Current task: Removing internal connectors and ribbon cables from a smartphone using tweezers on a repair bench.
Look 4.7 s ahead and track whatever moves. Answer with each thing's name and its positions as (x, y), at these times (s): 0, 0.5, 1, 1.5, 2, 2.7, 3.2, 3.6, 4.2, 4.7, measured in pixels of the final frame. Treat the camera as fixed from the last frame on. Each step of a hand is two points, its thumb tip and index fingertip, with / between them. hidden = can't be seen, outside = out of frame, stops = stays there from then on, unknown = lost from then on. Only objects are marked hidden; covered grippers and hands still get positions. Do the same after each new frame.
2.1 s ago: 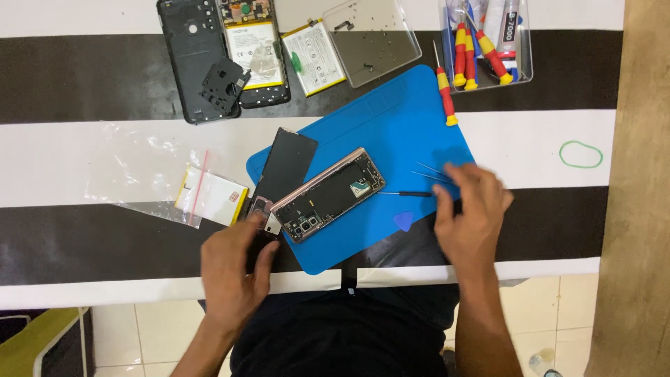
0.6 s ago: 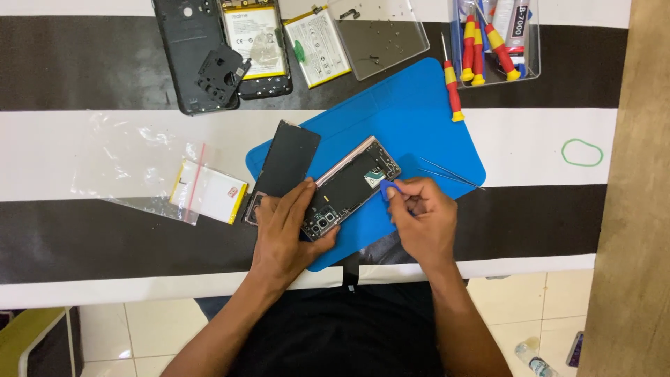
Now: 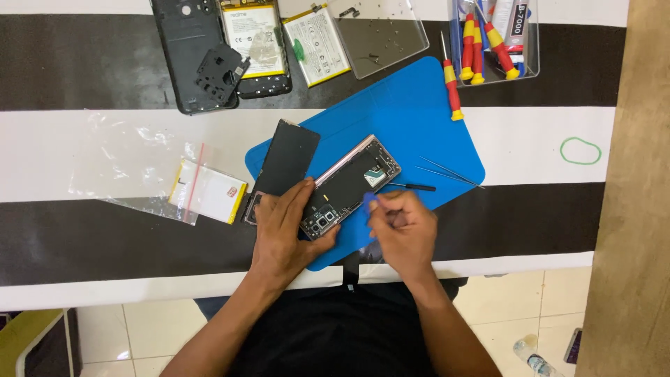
blue triangular pry pick: (370, 201) (361, 211) (354, 216) (370, 201) (373, 200) (380, 200) (377, 202) (368, 209) (383, 194) (415, 177)
right hand: (372, 208)/(376, 206) (367, 212)/(371, 214) (357, 219)/(362, 221) (374, 206)/(378, 209) (383, 200)/(388, 202) (386, 196)/(394, 199) (384, 198)/(391, 201) (374, 206)/(382, 205) (387, 192)/(395, 195) (415, 177)/(423, 180)

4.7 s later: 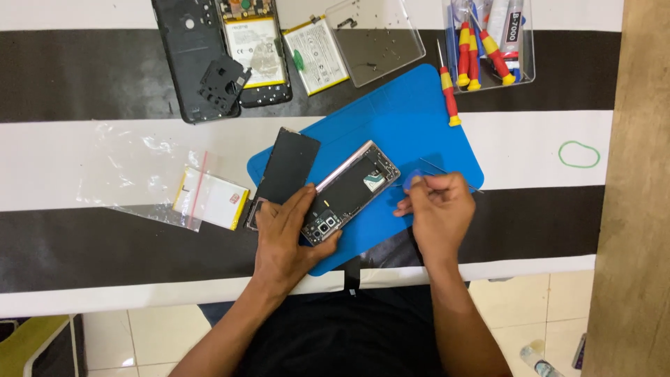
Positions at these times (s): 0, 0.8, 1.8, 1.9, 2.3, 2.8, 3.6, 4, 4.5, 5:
blue triangular pry pick: (412, 181) hidden hidden hidden (376, 215) (395, 205) (423, 191) (418, 176) (418, 170) (418, 170)
small black screwdriver: (411, 187) (411, 187) (411, 187) (411, 187) (411, 187) (411, 187) (411, 187) (411, 187) (375, 219) (387, 216)
left hand: (339, 230)/(314, 190) (339, 231)/(313, 189) (337, 229)/(311, 187) (337, 228)/(311, 187) (338, 230)/(310, 188) (338, 229)/(310, 186) (335, 232)/(309, 185) (349, 223)/(331, 172) (346, 222)/(331, 167) (355, 225)/(327, 176)
right hand: (412, 181)/(420, 184) (416, 173)/(406, 181) (382, 181)/(401, 186) (379, 181)/(394, 187) (414, 172)/(413, 170) (376, 208)/(376, 207) (412, 193)/(422, 177) (413, 176)/(416, 163) (366, 228)/(374, 203) (375, 230)/(377, 220)

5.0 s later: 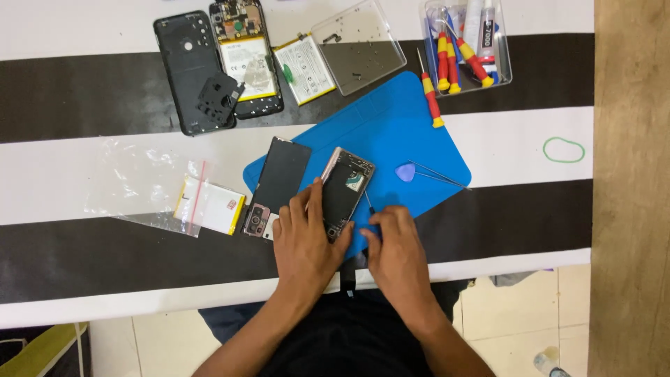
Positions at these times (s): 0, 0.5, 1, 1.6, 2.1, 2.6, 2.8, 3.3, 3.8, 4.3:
opened pink-framed smartphone: (337, 201) (350, 214) stops
small black screwdriver: (372, 212) (403, 220) (403, 193) (387, 199) (383, 186) (383, 181) (386, 176) (386, 166) (388, 165) (381, 163)
left hand: (349, 228)/(319, 180) (361, 225)/(368, 205) (337, 192)/(346, 196) (353, 182)/(359, 156) (351, 182)/(360, 156) (350, 182)/(358, 156) (351, 186)/(346, 152) (351, 184)/(349, 158) (352, 185)/(343, 154) (352, 188)/(327, 151)
right hand: (367, 231)/(369, 221) (406, 226)/(399, 216) (408, 208)/(398, 190) (390, 205)/(386, 197) (387, 196)/(382, 190) (386, 187)/(378, 191) (390, 179)/(383, 188) (390, 166)/(389, 179) (398, 168)/(378, 167) (397, 165)/(377, 166)

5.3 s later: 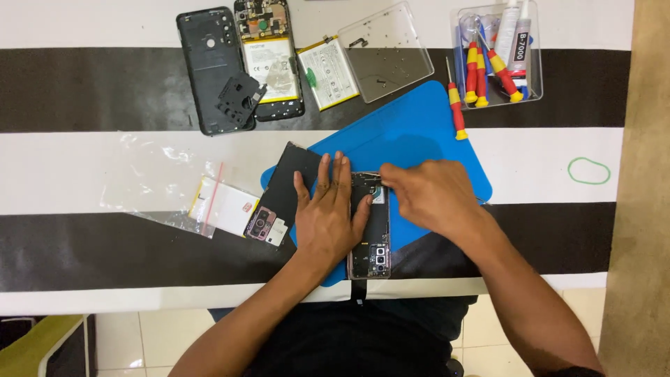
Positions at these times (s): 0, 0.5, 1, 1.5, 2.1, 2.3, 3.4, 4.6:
small black screwdriver: (382, 176) (377, 178) (383, 179) (382, 179) (381, 179) (380, 179) (395, 178) (408, 176)
left hand: (367, 197)/(344, 158) (367, 197)/(344, 158) (368, 197)/(322, 155) (369, 197)/(327, 155) (369, 196)/(322, 153) (369, 198)/(325, 154) (341, 173)/(345, 164) (363, 183)/(356, 152)
right hand: (401, 180)/(373, 174) (400, 182)/(366, 173) (401, 178)/(368, 167) (386, 175)/(359, 173) (385, 175)/(356, 172) (380, 177)/(374, 183) (398, 177)/(388, 177) (411, 177)/(400, 176)

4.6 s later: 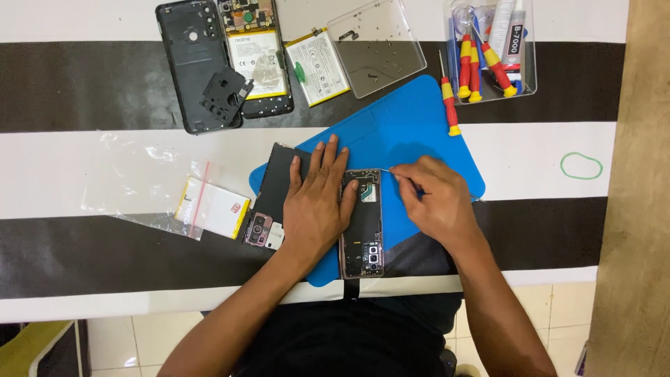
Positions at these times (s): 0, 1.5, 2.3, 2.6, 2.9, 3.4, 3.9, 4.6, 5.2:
small black screwdriver: (400, 174) (392, 174) (393, 172) (393, 172) (390, 172) (386, 170) (381, 170) hidden hidden
left hand: (355, 182)/(347, 150) (354, 182)/(363, 161) (356, 181)/(363, 162) (356, 182)/(358, 159) (356, 180)/(361, 162) (356, 181)/(357, 162) (355, 180)/(358, 162) (357, 180)/(349, 152) (356, 181)/(343, 148)
right hand: (403, 175)/(391, 174) (399, 170)/(385, 174) (397, 170)/(386, 173) (398, 170)/(385, 171) (391, 172)/(381, 173) (391, 168)/(381, 172) (391, 166)/(381, 177) (390, 168)/(375, 178) (397, 177)/(379, 175)

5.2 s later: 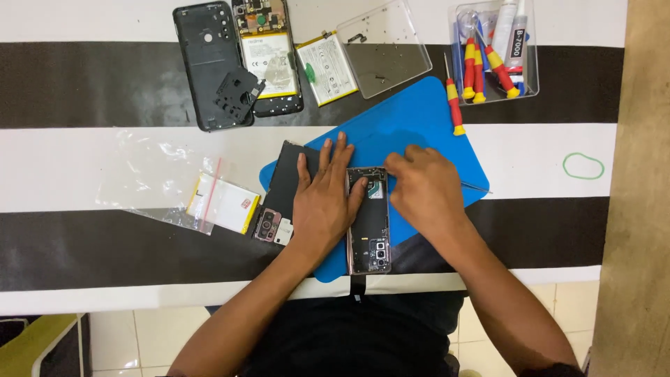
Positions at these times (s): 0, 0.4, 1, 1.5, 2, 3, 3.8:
small black screwdriver: hidden hidden hidden hidden (395, 210) (419, 204) (448, 291)
left hand: (364, 179)/(352, 147) (363, 180)/(350, 148) (363, 181)/(350, 148) (364, 182)/(353, 148) (369, 200)/(366, 201) (376, 162)/(377, 154) (331, 227)/(376, 186)
right hand: (403, 176)/(386, 174) (408, 172)/(386, 172) (395, 172)/(374, 171) (375, 172)/(365, 178) (389, 210)/(395, 207) (425, 200)/(426, 202) (466, 263)/(445, 284)

